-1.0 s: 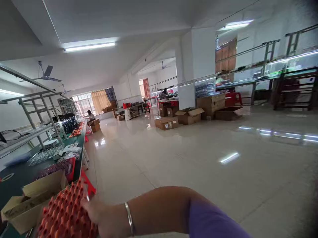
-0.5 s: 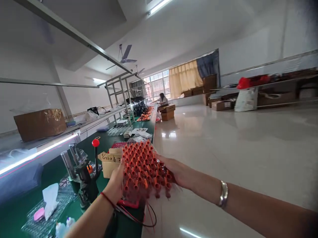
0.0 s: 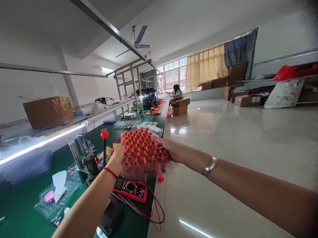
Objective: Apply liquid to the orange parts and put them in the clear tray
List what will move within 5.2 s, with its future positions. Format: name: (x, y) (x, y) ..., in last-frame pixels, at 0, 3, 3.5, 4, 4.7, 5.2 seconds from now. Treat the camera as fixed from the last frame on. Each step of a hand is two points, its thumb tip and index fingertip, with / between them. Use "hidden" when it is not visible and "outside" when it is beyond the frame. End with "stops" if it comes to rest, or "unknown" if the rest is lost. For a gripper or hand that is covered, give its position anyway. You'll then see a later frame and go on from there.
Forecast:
left hand: (125, 140)/(132, 145) outside unknown

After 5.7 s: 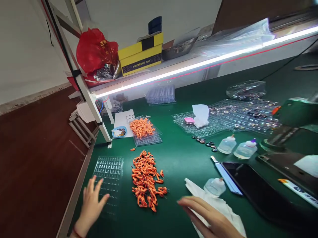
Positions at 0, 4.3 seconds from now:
clear plastic tray: (106, 185) (107, 175)
left hand: (105, 192)/(103, 179) (139, 155)/(138, 151)
right hand: (172, 200)/(164, 196) (162, 160)/(161, 155)

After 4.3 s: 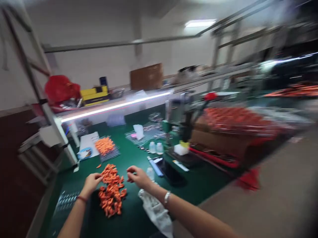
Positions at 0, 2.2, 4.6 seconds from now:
single small orange part: hidden (131, 210) (138, 213)
left hand: (105, 176)/(103, 174) (131, 210)/(135, 214) (136, 213)/(140, 219)
right hand: (122, 174)/(121, 170) (136, 207)/(132, 204) (139, 210)/(137, 212)

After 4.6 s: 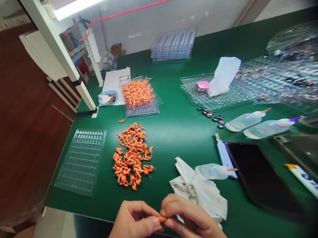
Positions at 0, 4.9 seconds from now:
single small orange part: (161, 219) (148, 237)
left hand: (161, 222)/(161, 220) (147, 235)/outside

